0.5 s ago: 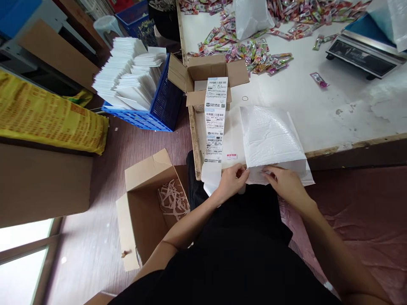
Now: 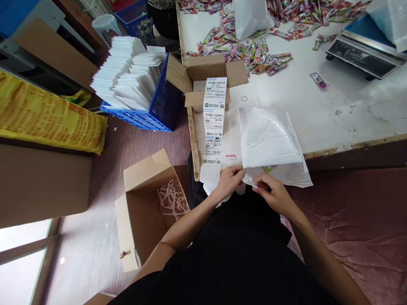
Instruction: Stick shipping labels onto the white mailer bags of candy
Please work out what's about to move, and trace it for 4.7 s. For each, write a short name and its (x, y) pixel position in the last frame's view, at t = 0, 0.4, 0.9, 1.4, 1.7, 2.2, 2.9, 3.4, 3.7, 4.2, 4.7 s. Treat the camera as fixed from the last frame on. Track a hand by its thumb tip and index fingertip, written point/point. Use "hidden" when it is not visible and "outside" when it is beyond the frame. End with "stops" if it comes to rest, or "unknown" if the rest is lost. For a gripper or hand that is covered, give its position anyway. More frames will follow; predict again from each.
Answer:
white bubble mailer bag: (272, 146) (270, 147) (268, 149) (265, 146) (264, 158) (266, 149) (266, 149) (266, 149) (266, 149) hidden hidden
white bubble mailer bag: (391, 21) (391, 21) (391, 21) (391, 21) (391, 21) (391, 21) (391, 21) (391, 21) (391, 21) (380, 69) (373, 100)
strip of shipping labels: (214, 129) (214, 129) (214, 129) (214, 129) (214, 129) (209, 137) (213, 138) (212, 138) (211, 138) (214, 135) (216, 138)
shipping label: hidden hidden hidden hidden hidden (211, 153) (220, 170) (254, 144) (256, 144) hidden hidden
thin adhesive backing strip: (253, 184) (331, 209) hidden hidden hidden hidden hidden hidden hidden hidden hidden
left hand: (245, 172)/(241, 181) (240, 171)/(234, 179) (248, 175)/(254, 171) (247, 153)/(242, 155) (234, 140)/(237, 149) (203, 139)/(199, 145) (213, 145)/(224, 143) unknown
right hand: (255, 187)/(260, 191) (338, 211)/(331, 216) (299, 173)/(290, 166) (293, 159)/(296, 163) (300, 171)/(289, 169) (245, 182)/(248, 190) (231, 168)/(229, 171) (246, 137)/(250, 129) (251, 156)/(259, 134) unknown

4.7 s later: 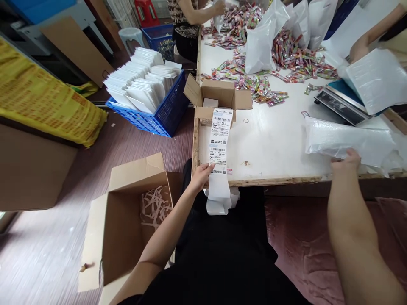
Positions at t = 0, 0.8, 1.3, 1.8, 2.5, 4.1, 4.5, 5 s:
white bubble mailer bag: (350, 141) (292, 157) (284, 165) (277, 167) (276, 166) (270, 169) (266, 168) (266, 167)
strip of shipping labels: (219, 151) (223, 148) (223, 148) (223, 148) (223, 148) (223, 148) (224, 149) (228, 157)
shipping label: hidden hidden hidden hidden hidden hidden (223, 157) (229, 173)
thin adhesive backing strip: hidden hidden hidden hidden (250, 194) (286, 227) (251, 226) (269, 188)
left hand: (218, 164)/(220, 166) (257, 183)/(252, 184) (259, 193)/(260, 204) (253, 192)/(251, 198) (252, 187)/(247, 195) (244, 165)/(238, 162) (220, 150)/(215, 152) (223, 159)/(219, 162)
right hand: (344, 136)/(323, 138) (286, 186)/(284, 183) unknown

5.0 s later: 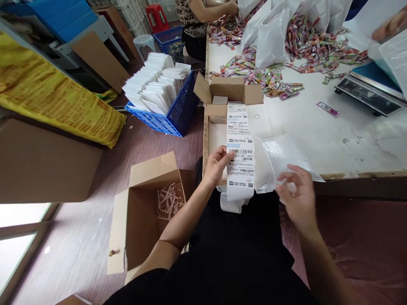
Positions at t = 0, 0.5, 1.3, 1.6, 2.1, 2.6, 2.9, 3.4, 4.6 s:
strip of shipping labels: (239, 151) (235, 146) (233, 137) (233, 137) (233, 137) (233, 137) (232, 138) (230, 143) (234, 144)
shipping label: (240, 168) (239, 185) (269, 159) hidden hidden hidden hidden hidden hidden
thin adhesive backing strip: (283, 183) (259, 186) (313, 200) (310, 204) (299, 199) (282, 192) (182, 181) hidden hidden
left hand: (234, 153)/(230, 157) (237, 157)/(245, 161) (230, 154)/(224, 140) (294, 173)/(281, 145) (277, 226)/(280, 211) (281, 207)/(278, 186) (174, 189)/(178, 188) (181, 174)/(181, 170) (228, 139)/(224, 144)
right hand: (275, 185)/(288, 168) (249, 179)/(243, 180) (309, 177)/(312, 166) (305, 168)/(308, 176) unknown

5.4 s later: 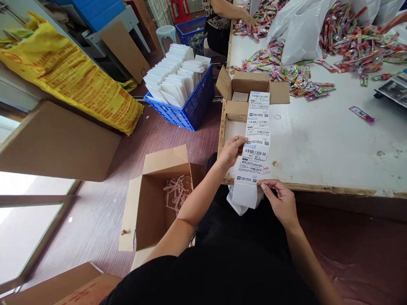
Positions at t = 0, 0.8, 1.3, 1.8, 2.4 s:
white bubble mailer bag: hidden (393, 135) (361, 120) (322, 159) (333, 172)
strip of shipping labels: (256, 144) (254, 143) (252, 142) (251, 141) (250, 137)
shipping label: (252, 165) (249, 165) (247, 163) (246, 162) (244, 158)

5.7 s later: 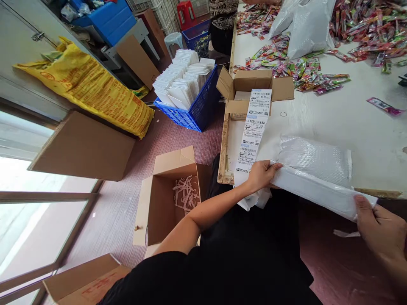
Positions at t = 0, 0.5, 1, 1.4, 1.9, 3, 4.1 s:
white bubble mailer bag: (317, 174) (326, 184) (318, 180) (323, 180) stops
strip of shipping labels: (253, 136) (253, 136) (253, 136) (253, 136) (253, 136) (258, 137) (244, 138)
shipping label: (247, 157) (247, 157) (247, 157) (247, 157) (247, 157) (256, 169) (295, 164)
thin adhesive backing strip: (347, 234) (312, 251) (278, 209) (274, 199) hidden hidden hidden
left hand: (282, 164)/(268, 175) (293, 157)/(284, 147) (309, 175)/(308, 150) (269, 203)/(274, 204) unknown
right hand: (350, 198)/(358, 217) (345, 211)/(344, 228) (275, 194)/(271, 198) (300, 180)/(287, 199) (247, 183)/(248, 172) (266, 157)/(270, 145) (303, 155)/(310, 139)

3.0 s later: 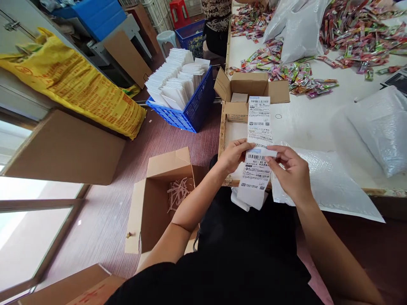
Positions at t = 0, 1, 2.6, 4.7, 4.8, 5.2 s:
white bubble mailer bag: (380, 129) (380, 129) (380, 129) (317, 178) (320, 180) (319, 181)
strip of shipping labels: (258, 140) (244, 139) (246, 143) (251, 141) stops
shipping label: (256, 171) (292, 166) hidden hidden hidden hidden
left hand: (256, 142)/(256, 147) (241, 152)/(249, 154) (239, 156)/(243, 157) (275, 188)/(266, 194) (274, 187)/(268, 196) (271, 187)/(266, 196)
right hand: (267, 160)/(270, 147) (300, 156)/(306, 141) outside (286, 202)/(285, 190) (281, 204)/(277, 194) (273, 201)/(273, 206)

